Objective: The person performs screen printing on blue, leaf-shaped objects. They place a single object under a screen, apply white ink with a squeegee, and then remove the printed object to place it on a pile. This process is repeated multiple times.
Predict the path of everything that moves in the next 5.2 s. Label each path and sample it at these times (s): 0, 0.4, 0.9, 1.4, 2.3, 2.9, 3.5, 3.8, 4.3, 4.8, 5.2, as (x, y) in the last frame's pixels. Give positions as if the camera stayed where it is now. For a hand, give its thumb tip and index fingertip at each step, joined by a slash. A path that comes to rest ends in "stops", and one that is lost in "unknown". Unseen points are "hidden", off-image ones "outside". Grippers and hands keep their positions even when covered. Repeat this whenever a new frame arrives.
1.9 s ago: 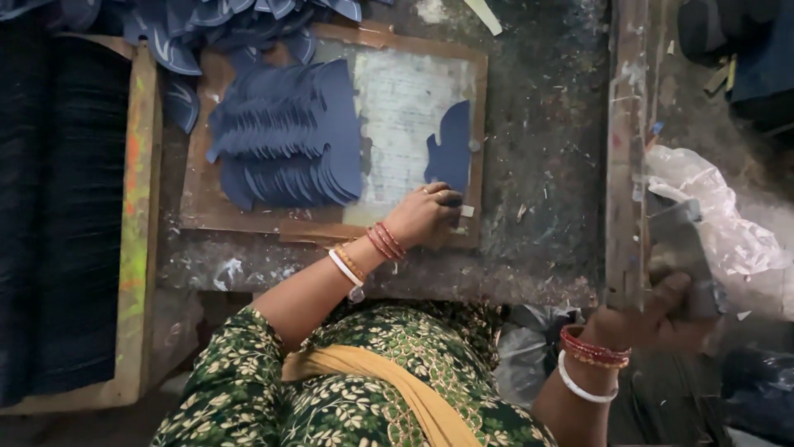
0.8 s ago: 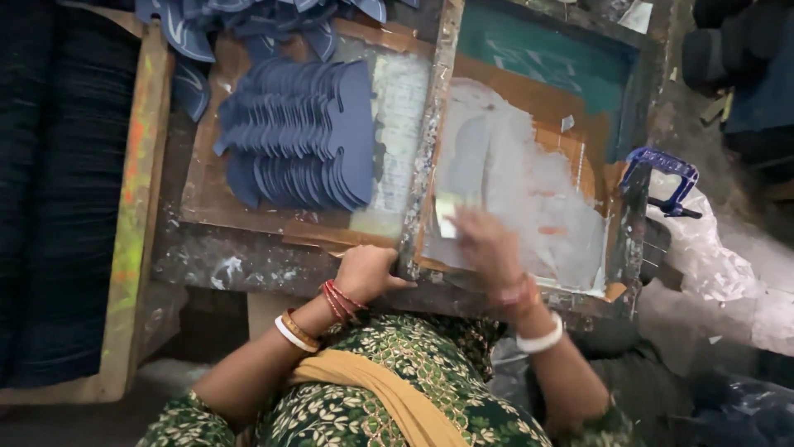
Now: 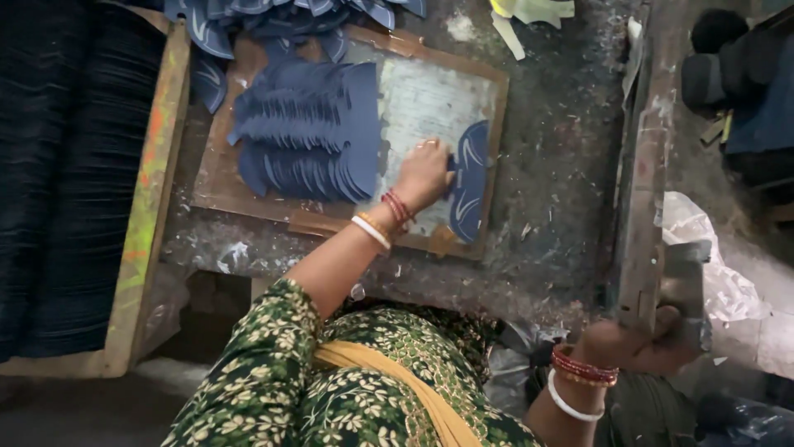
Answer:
wooden screen printing frame: (645, 168) (663, 168) (658, 175) (657, 186) (528, 155) (521, 145) (524, 149) (604, 154) (661, 167) (656, 175) (661, 188)
flat squeegee: (685, 292) (706, 300) (698, 302) (699, 307) (537, 252) (468, 100) (493, 244) (633, 280) (729, 309) (711, 311) (715, 312)
blue leaf-shaped piece: (362, 129) (362, 129) (460, 115) (466, 164) hidden hidden hidden (465, 171) (428, 82) hidden hidden
blue leaf-shaped piece: hidden hidden hidden (358, 127) (358, 127) (358, 127) (358, 127) (358, 127) (393, 141) (426, 154) (462, 157)
left hand: (452, 172)/(444, 151) (355, 106)/(348, 99) (466, 180)/(471, 177) (463, 246)/(469, 231) (414, 272)/(385, 263) (413, 279)/(378, 261) (412, 273)/(384, 265) (455, 261)/(469, 244) (409, 93)/(406, 84) (426, 228)/(442, 212) (451, 238)/(465, 222)
right hand: (672, 316)/(680, 305) (694, 319)/(691, 322) (665, 324)/(690, 326) (692, 331)/(687, 334) (542, 260)/(546, 245) (474, 114)/(470, 96) (494, 262)/(494, 248) (620, 296)/(632, 286) (711, 332)/(731, 331) (689, 333)/(718, 343) (699, 332)/(703, 329)

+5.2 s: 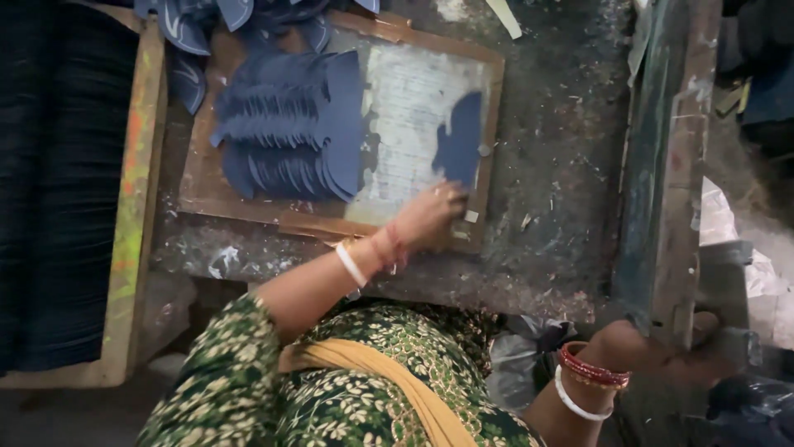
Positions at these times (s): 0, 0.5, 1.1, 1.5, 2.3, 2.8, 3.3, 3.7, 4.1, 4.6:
wooden screen printing frame: (667, 168) (634, 155) (526, 137) (524, 133) (653, 146) (648, 147) (667, 154) (670, 167) (605, 143) (519, 141)
flat squeegee: (725, 298) (663, 272) (456, 107) (444, 234) (712, 282) (713, 278) (733, 292) (728, 293) (619, 261) (454, 101)
blue leaf-shaped piece: (459, 143) (459, 161) hidden hidden (460, 175) hidden hidden hidden hidden hidden
blue leaf-shaped piece: (344, 124) (344, 124) (344, 124) (344, 124) (344, 124) (338, 124) (452, 94) (460, 152) (445, 166) (445, 166)
left hand: (449, 227)/(463, 209) (446, 245)/(459, 243) (408, 278)/(380, 265) (405, 278)/(379, 264) (446, 163)/(438, 144) (339, 152)/(330, 143) (464, 164)/(469, 158) (448, 234)/(459, 221) (448, 275)/(463, 267) (407, 277)/(379, 262)
right hand: (707, 319)/(712, 315) (656, 298)/(656, 289) (472, 129)/(453, 109) (462, 254)/(442, 234) (691, 313)/(726, 304) (676, 325)/(724, 335) (708, 312)/(734, 303) (709, 317)/(727, 311) (615, 275)/(620, 268) (468, 118)/(460, 102)

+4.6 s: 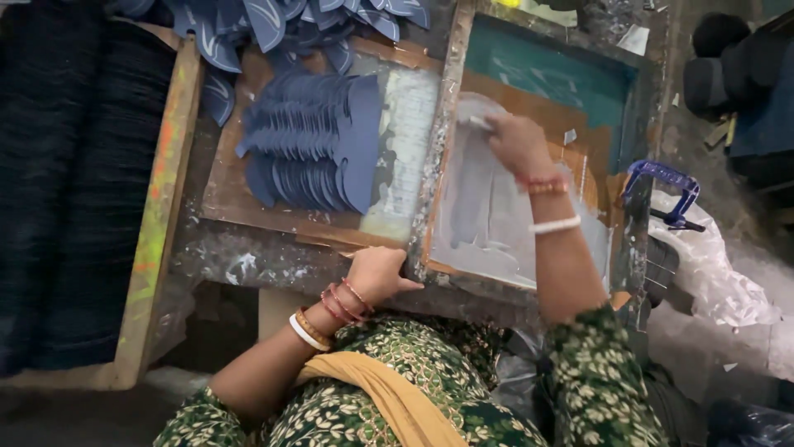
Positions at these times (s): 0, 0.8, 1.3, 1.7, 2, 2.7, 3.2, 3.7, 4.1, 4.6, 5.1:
wooden screen printing frame: (540, 161) (572, 157) (674, 169) (670, 179) (679, 187) (678, 196) (701, 216) (692, 204) (705, 209) (571, 157) (546, 156)
flat squeegee: (478, 118) (543, 268) (722, 313) (725, 316) (734, 326) (734, 322) (755, 341) (745, 331) (760, 330) (528, 263) (474, 230)
blue leaf-shaped piece: (471, 182) (471, 182) (487, 186) hidden hidden hidden hidden hidden hidden hidden hidden
blue leaf-shaped piece: (361, 142) (361, 142) (361, 142) (361, 142) (361, 142) (446, 135) (404, 113) (485, 125) (479, 165) hidden hidden
blue leaf-shaped piece: hidden hidden hidden hidden hidden (421, 101) (380, 87) stops
left hand: (421, 287)/(393, 270) (455, 309)/(436, 283) (474, 181)/(477, 161) (361, 125)/(354, 99) (428, 252)/(439, 233) (459, 203)/(467, 186) (417, 182)/(414, 182) (478, 191)/(484, 189) (464, 243)/(473, 234) (445, 262)/(443, 260) (425, 282)/(394, 266)
right hand: (491, 135)/(484, 119) (546, 279)/(553, 266) (707, 334)/(720, 328) (712, 338)/(732, 336) (708, 347)/(738, 342) (703, 353)/(742, 366) (723, 370)/(752, 365) (714, 354)/(729, 349) (733, 357)/(737, 352) (548, 281)/(555, 272) (482, 231)/(493, 233)

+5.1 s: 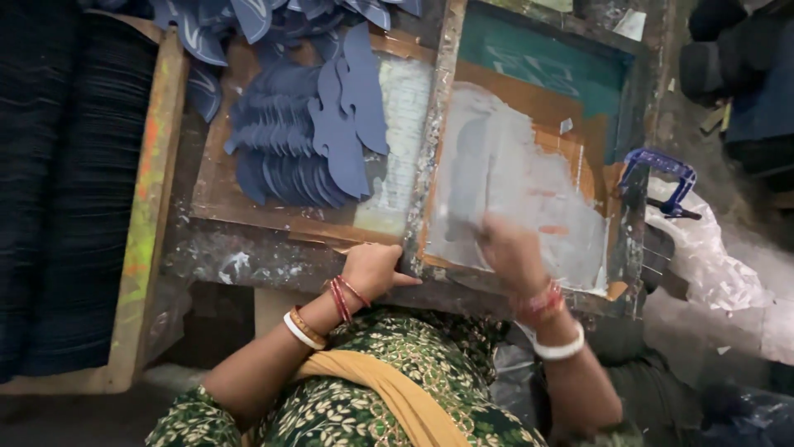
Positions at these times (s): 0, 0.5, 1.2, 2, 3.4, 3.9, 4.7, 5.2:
wooden screen printing frame: (536, 151) (533, 149) (608, 157) hidden (550, 151) (531, 152) (642, 166) (657, 179)
flat squeegee: (466, 228) (456, 186) (648, 275) hidden (491, 247) (459, 134) (674, 293) (700, 310)
blue leaf-shaped piece: (365, 89) (365, 89) (365, 89) (374, 107) hidden hidden (463, 182) hidden
left hand: (419, 282)/(388, 268) (418, 286)/(388, 268) (449, 233)/(451, 214) (399, 177)/(399, 151) (433, 279)/(428, 278) (410, 285)/(382, 272) (442, 189)/(431, 180) (349, 109)/(339, 92)
right hand: (474, 229)/(486, 231) (472, 200)/(461, 184) (634, 291)/(632, 281) unknown

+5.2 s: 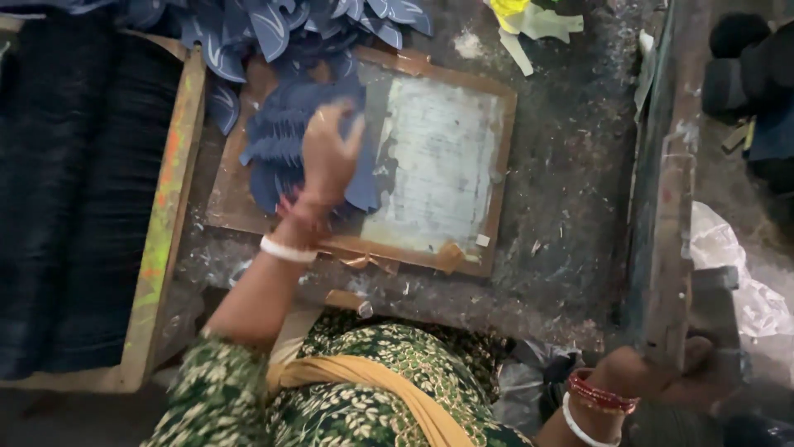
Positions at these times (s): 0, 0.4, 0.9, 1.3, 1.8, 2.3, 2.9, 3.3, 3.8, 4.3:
wooden screen printing frame: (667, 186) (659, 186) (670, 196) (669, 203) (676, 205) (554, 164) (680, 189) (696, 203) (589, 172) (540, 160)
flat squeegee: (716, 320) (710, 320) (726, 331) (718, 329) (726, 327) (510, 285) (748, 330) (758, 339) (573, 293) (603, 248)
blue leaf-shaped piece: (360, 168) (381, 166) (384, 159) (471, 127) (475, 176) (447, 192) (469, 122) (476, 175) stops
left hand: (359, 120)/(350, 104) (434, 237)/(448, 218) (402, 230)/(403, 224) (470, 194)/(478, 191) (459, 251)/(470, 241) (433, 287)/(445, 279) (470, 190)/(477, 181) (458, 255)/(472, 240) (456, 269)/(463, 271) (423, 283)/(410, 274)
right hand: (704, 345)/(713, 336) (699, 345)/(709, 345) (711, 352)/(716, 348) (708, 352)/(709, 349) (712, 350)/(713, 345) (521, 289)/(527, 280) (708, 352)/(734, 351) (745, 362)/(749, 354) (579, 286)/(584, 275) (619, 257)/(617, 239)

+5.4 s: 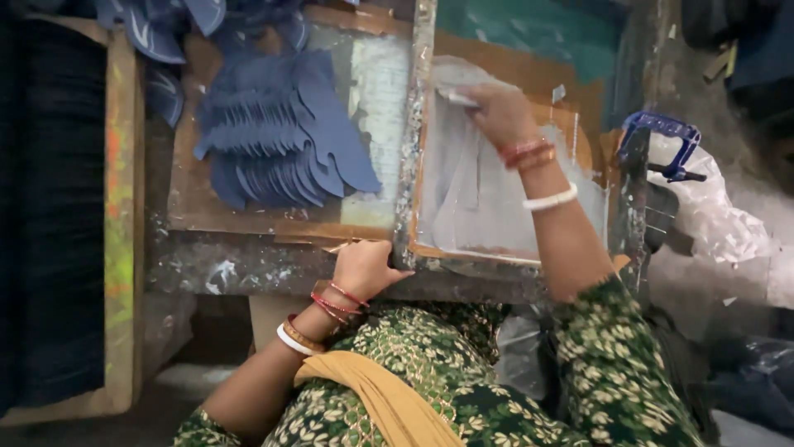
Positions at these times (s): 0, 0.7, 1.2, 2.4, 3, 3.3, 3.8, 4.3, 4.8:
wooden screen printing frame: (521, 137) (560, 136) (659, 162) (664, 170) (518, 137) (520, 136) (545, 142) (672, 144) (659, 159)
flat squeegee: (459, 97) (563, 269) (722, 281) (720, 274) (446, 180) (446, 125) (494, 261) (740, 289) (724, 287)
blue leaf-shaped piece: (337, 127) (337, 127) (337, 127) (457, 147) hidden hidden hidden (475, 186) hidden
left hand: (411, 274)/(380, 262) (456, 294)/(464, 271) (419, 127)/(422, 118) (446, 231)/(458, 221) (413, 282)/(385, 268) (410, 282)/(380, 269) (437, 305)/(425, 285) (458, 172)/(455, 159) (325, 128)/(310, 106)
right hand: (466, 114)/(460, 96) (565, 267)/(575, 254) (708, 311)/(718, 300) (712, 305)/(715, 298) (465, 195)/(453, 176) (463, 148)/(443, 128) (501, 271)/(498, 255) (698, 332)/(746, 335) (693, 321)/(730, 319)

